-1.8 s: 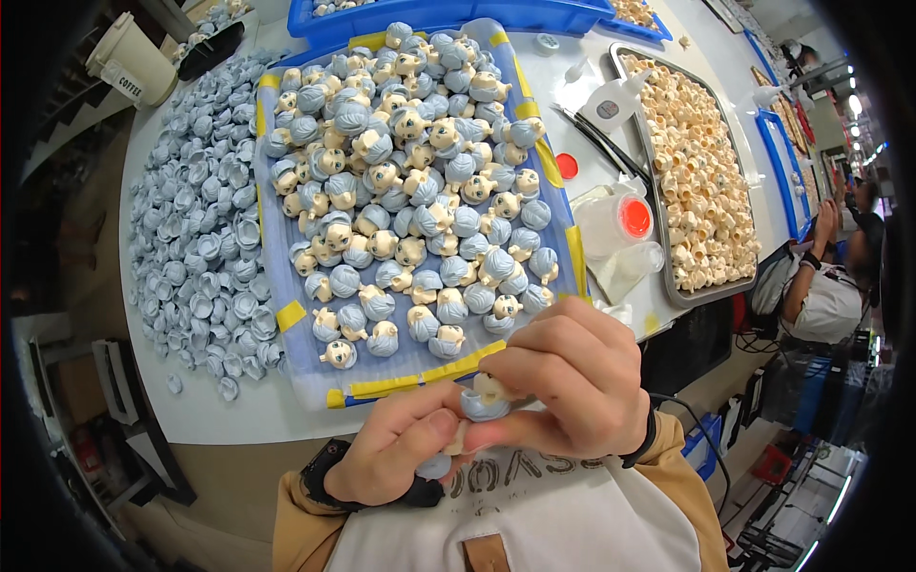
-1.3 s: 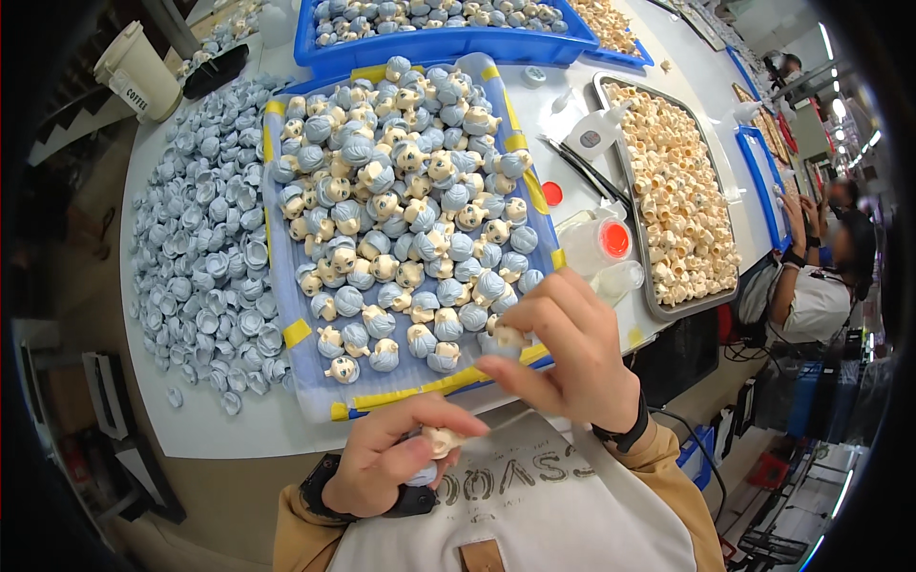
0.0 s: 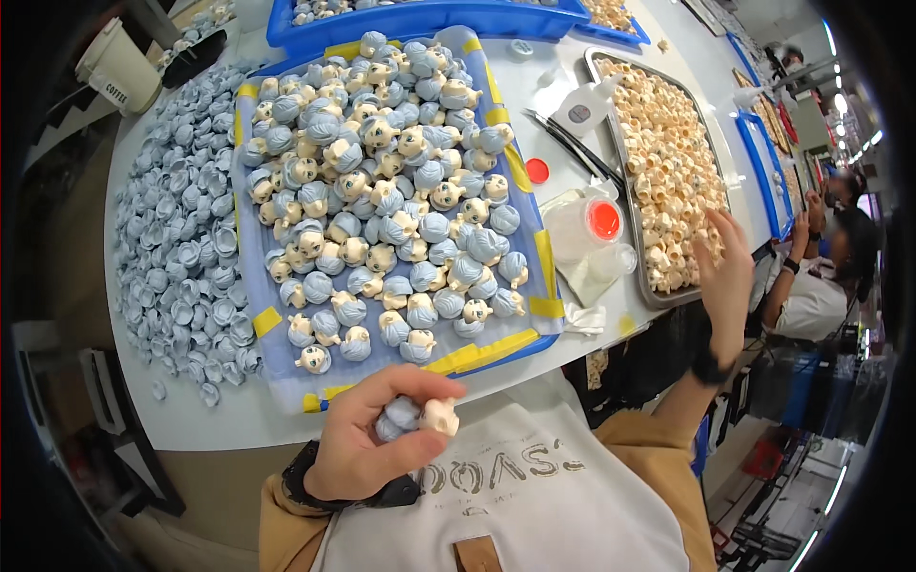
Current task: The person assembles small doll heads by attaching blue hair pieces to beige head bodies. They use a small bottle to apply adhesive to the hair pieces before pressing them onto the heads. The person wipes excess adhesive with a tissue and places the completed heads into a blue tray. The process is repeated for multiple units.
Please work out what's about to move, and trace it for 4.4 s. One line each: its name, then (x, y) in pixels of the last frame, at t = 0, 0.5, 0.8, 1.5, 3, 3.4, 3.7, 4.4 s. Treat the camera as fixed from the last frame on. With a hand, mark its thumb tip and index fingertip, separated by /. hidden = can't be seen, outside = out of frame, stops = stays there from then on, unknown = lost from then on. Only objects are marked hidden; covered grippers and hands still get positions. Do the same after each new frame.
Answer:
beige doll head: (439, 418) (515, 343) (552, 302) (615, 225) hidden (461, 397) (506, 355) (502, 320)
blue hair piece: hidden hidden hidden (434, 426) (450, 419) (461, 418) (471, 393) (495, 330)
left hand: (444, 438)/(454, 386) (448, 454)/(475, 406) (449, 450)/(470, 426) (429, 436)/(444, 394) (425, 377)/(469, 409) (425, 375)/(470, 414) (241, 375)/(259, 322) (374, 432)/(391, 372)
right hand: (713, 233)/(719, 212) (478, 440)/(457, 408) (477, 446)/(482, 414) (614, 235)/(623, 211) (479, 433)/(462, 398) (458, 419)/(460, 361) (502, 380)/(509, 334) (684, 241)/(694, 225)

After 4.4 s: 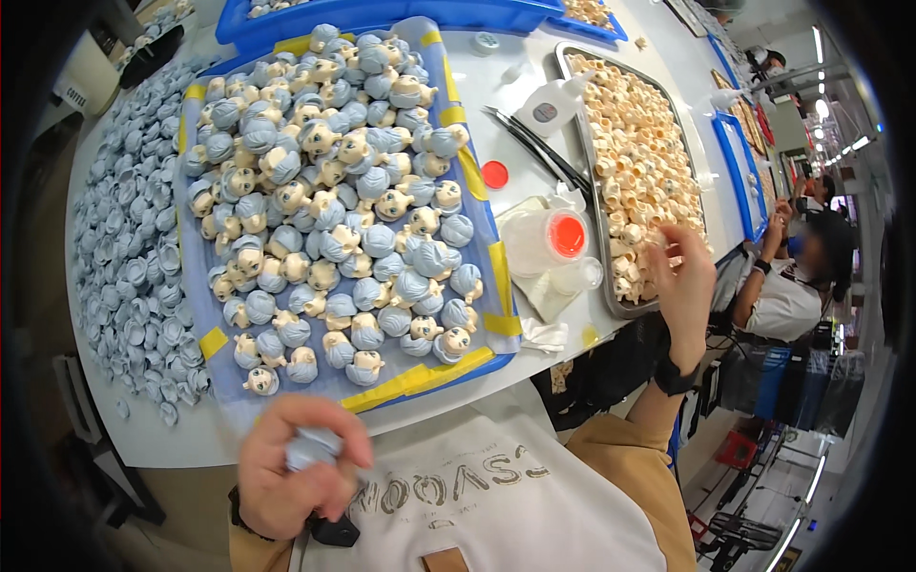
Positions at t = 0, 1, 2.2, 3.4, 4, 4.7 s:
beige doll head: hidden (396, 475) (592, 247) (449, 445) (441, 436) (430, 358)
blue hair piece: (312, 449) (362, 454) (382, 454) (395, 410) (419, 436) hidden
blue hair piece: hidden hidden hidden (346, 434) (359, 451) (237, 396)
left hand: (320, 468)/(334, 403) (395, 499)/(397, 446) (373, 469)/(403, 427) (370, 427)/(387, 385) (422, 458)/(415, 402) (217, 376)/(237, 366)
right hand: (654, 247)/(665, 230) (426, 469)/(404, 442) (591, 264)/(609, 241) (439, 469)/(450, 420) (438, 463)/(436, 417) (419, 388)/(436, 327)

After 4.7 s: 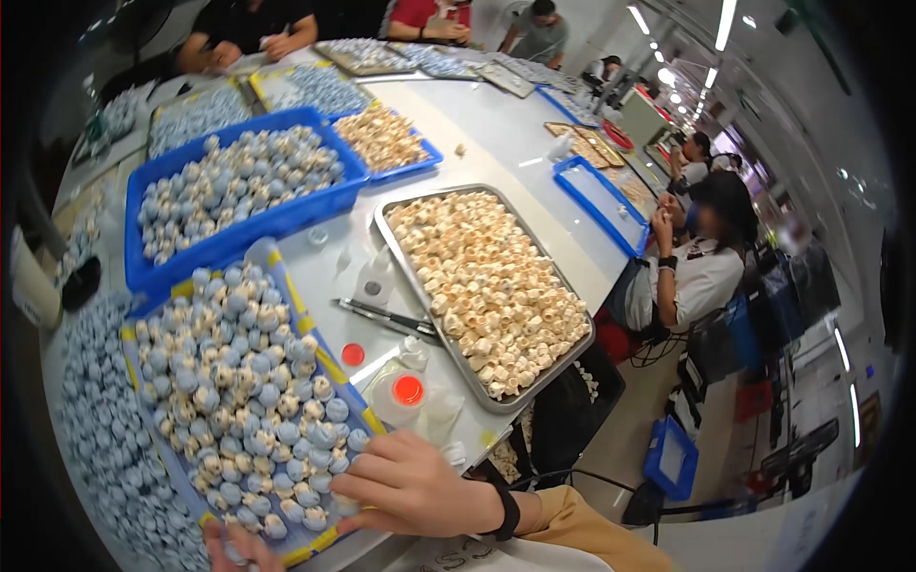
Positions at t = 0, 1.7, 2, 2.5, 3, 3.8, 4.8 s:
blue hair piece: (236, 552) outside (275, 571) outside outside outside outside
white glue squeeze bottle: (375, 280) (375, 280) (375, 280) (387, 258) (489, 377) (480, 382) (483, 383)
left hand: (219, 541)/(229, 533) outside/(285, 540) outside/(272, 536) outside/(272, 548) outside/(287, 553) outside/(284, 556) outside/(288, 554)
right hand: (349, 522)/(339, 482) (428, 305)/(416, 246) (395, 289)/(400, 258) (390, 277)/(396, 251) (500, 391)/(487, 367) (488, 386)/(463, 364) (491, 386)/(468, 355)

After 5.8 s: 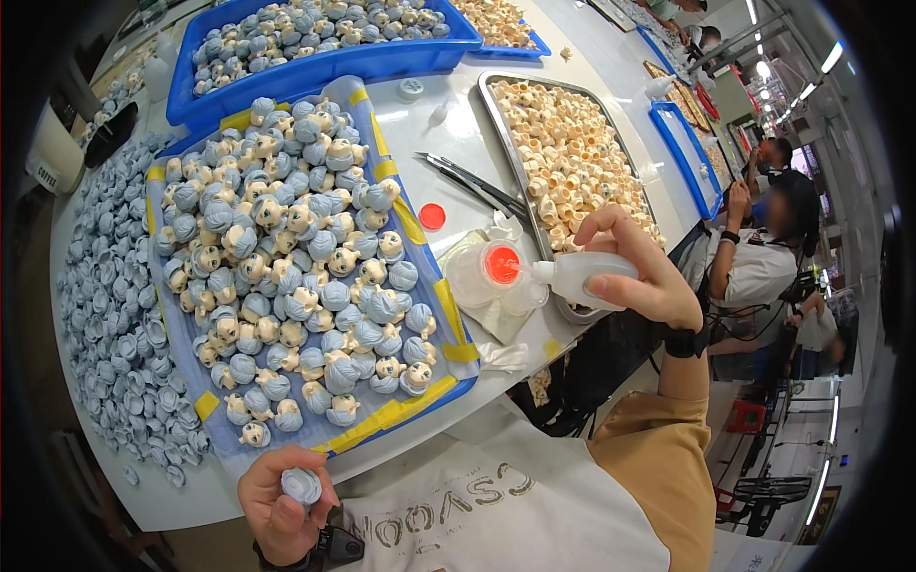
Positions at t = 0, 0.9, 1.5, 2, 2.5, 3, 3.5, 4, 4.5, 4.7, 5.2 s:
beige doll head: hidden hidden hidden hidden hidden (580, 223) (602, 225) (395, 486) (401, 477) (532, 274) (513, 264)
blue hair piece: (301, 484) (300, 481) (297, 479) (290, 470) (300, 484) (313, 467) (344, 472) (355, 479) (367, 487) (373, 490) (379, 487)
white glue squeeze bottle: (590, 279) (584, 288) (581, 291) (480, 119) (452, 134) stops
right hand: (598, 283)/(584, 240) (590, 297)/(567, 259) (589, 304)/(563, 265) (480, 134)/(497, 114) (596, 209)/(600, 191) (583, 229)/(589, 214) (615, 242)/(617, 236) (424, 471)/(410, 460) (457, 469)/(429, 457) (543, 293)/(540, 261) (525, 272)/(522, 254)

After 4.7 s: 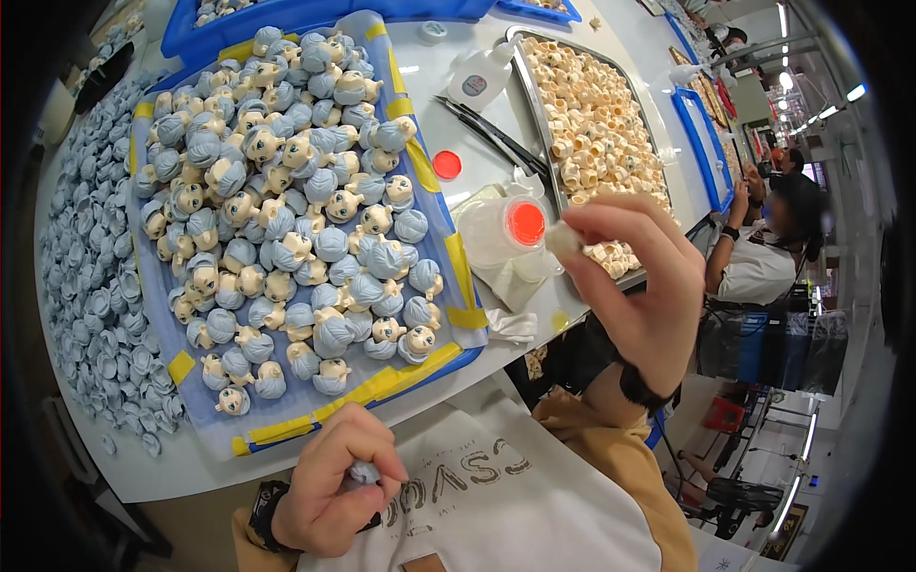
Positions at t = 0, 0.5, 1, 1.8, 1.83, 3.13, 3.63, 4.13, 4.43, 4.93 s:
beige doll head: (563, 239) (538, 226) (552, 227) (413, 456) (415, 457) (453, 507) (440, 474) hidden hidden hidden
blue hair piece: (364, 473) (374, 473) (368, 451) (390, 457) (392, 459) (429, 505) (434, 485) (231, 311) stops
blue hair piece: hidden hidden (328, 466) (325, 475) (325, 479) (355, 515) (352, 489) (286, 467) hidden hidden
crumpled white tissue: (511, 326) (511, 326) (511, 326) (511, 326) (511, 326) (511, 326) (511, 326) (507, 332) (508, 325) (484, 326)
left hand: (380, 479)/(395, 471) (387, 497)/(417, 443) (354, 477)/(356, 417) (414, 493)/(369, 442) (417, 492)/(373, 445) (425, 537)/(412, 490) (425, 504)/(408, 470) (214, 395)/(309, 369) (402, 415)/(378, 375) (414, 373)/(399, 345)
right hand: (570, 262)/(575, 225) (550, 236)/(550, 215) (560, 239)/(570, 214) (423, 469)/(417, 439) (424, 471)/(418, 439) (425, 505)/(415, 470) (417, 500)/(410, 438) (520, 351)/(515, 325) (538, 339)/(539, 328) (510, 358)/(501, 333)

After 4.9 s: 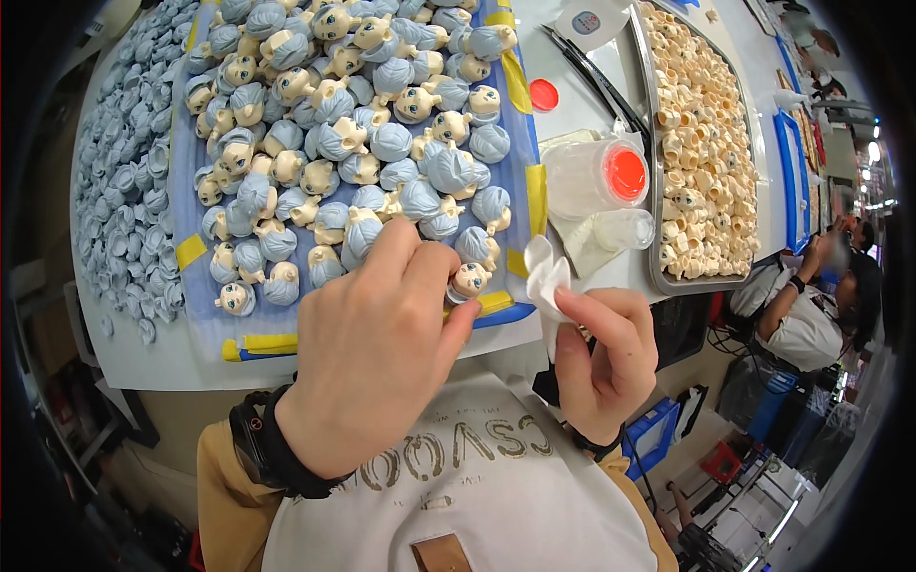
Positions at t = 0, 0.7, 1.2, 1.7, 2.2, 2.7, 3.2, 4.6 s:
beige doll head: (468, 280) (469, 331) (469, 378) (455, 411) (438, 424) (379, 432) (414, 432) (412, 411)
blue hair piece: (458, 293) (454, 333) (450, 368) (438, 400) (418, 409) (360, 412) (396, 414) (398, 396)
blue hair piece: hidden hidden (357, 394) (351, 416) (335, 418) (289, 416) (317, 426) (325, 410)
crumpled white tissue: (547, 282) (459, 325) (609, 374) (541, 395) (564, 411) (511, 370) (511, 426) (508, 400)
left hand: (451, 315)/(444, 277) (438, 352)/(445, 303) (432, 403)/(432, 344) (436, 426)/(430, 375) (418, 437)/(397, 380) (377, 448)/(337, 390) (411, 454)/(377, 392) (403, 426)/(392, 365)
right hand: (564, 328)/(567, 294) (502, 369)/(481, 336) (614, 356)/(636, 348) (587, 356)/(581, 356) (593, 432)/(602, 409) (533, 372)/(535, 360) (494, 442)/(523, 432) (528, 389)/(536, 380)

